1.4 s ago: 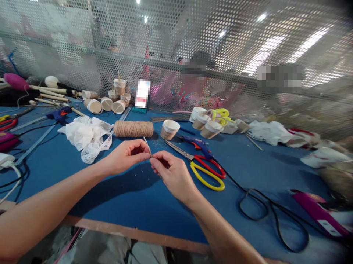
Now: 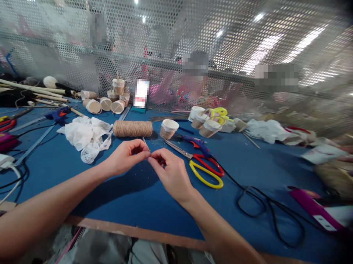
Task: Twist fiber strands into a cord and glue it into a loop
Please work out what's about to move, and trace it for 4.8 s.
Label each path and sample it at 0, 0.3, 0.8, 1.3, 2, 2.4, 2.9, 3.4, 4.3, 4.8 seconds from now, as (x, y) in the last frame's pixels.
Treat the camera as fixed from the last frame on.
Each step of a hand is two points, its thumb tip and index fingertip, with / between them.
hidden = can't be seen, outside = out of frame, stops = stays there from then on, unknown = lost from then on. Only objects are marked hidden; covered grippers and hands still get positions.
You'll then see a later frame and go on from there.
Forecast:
twisted jute cord: (150, 155) (151, 157) (152, 154) (151, 158) (151, 155) (154, 168) (154, 166) (149, 155) (149, 154) (154, 165)

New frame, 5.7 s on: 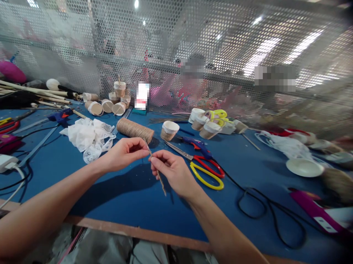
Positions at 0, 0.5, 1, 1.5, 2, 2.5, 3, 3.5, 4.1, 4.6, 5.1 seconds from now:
twisted jute cord: (158, 174) (157, 172) (148, 150) (157, 171) (155, 171) (156, 173) (157, 174) (155, 171) (155, 174) stops
right hand: (150, 160)/(151, 162) (148, 157)/(148, 161) (149, 152)/(149, 157) (147, 157)/(149, 160) stops

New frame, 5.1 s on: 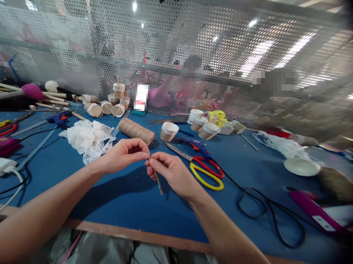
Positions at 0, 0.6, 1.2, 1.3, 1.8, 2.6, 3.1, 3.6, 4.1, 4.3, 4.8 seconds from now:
twisted jute cord: (156, 175) (158, 175) (161, 177) (161, 176) (160, 177) (151, 157) stops
right hand: (148, 160)/(148, 166) (150, 159)/(150, 162) (152, 156)/(152, 161) (153, 156)/(152, 160) (149, 158)/(152, 160) (149, 160)/(150, 162) (152, 155)/(152, 161) (152, 156)/(152, 161) (152, 157)/(151, 163) (150, 157)/(152, 159) (151, 157)/(152, 162)

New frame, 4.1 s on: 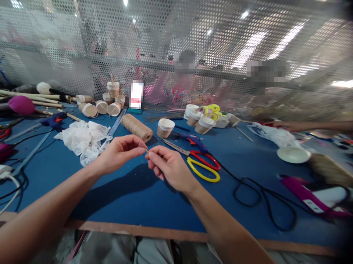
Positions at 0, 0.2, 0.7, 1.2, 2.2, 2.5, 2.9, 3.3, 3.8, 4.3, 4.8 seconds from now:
twisted jute cord: (147, 152) (149, 152) (148, 151) (148, 150) (148, 152) (156, 171) (157, 173) (159, 176) (160, 174) (148, 153) (147, 153)

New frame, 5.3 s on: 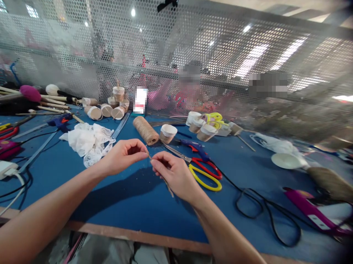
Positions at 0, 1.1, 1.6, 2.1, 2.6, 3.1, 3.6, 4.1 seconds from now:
twisted jute cord: (164, 180) (158, 179) (145, 181) (141, 183) (141, 181) (142, 179) (139, 180) (138, 181)
blue hot glue gun: (197, 149) (197, 149) (198, 147) (201, 142) (203, 147) (190, 161) stops
left hand: (148, 155)/(146, 156) (151, 155)/(147, 158) (150, 159)/(145, 164) (151, 160)/(145, 165) (151, 155)/(146, 159) stops
right hand: (151, 160)/(152, 165) (149, 162)/(150, 166) (199, 146)/(202, 146) (200, 145)/(201, 144) (188, 158)/(185, 159) (178, 168)/(176, 168) (177, 169)/(177, 168) (177, 168)/(182, 172)

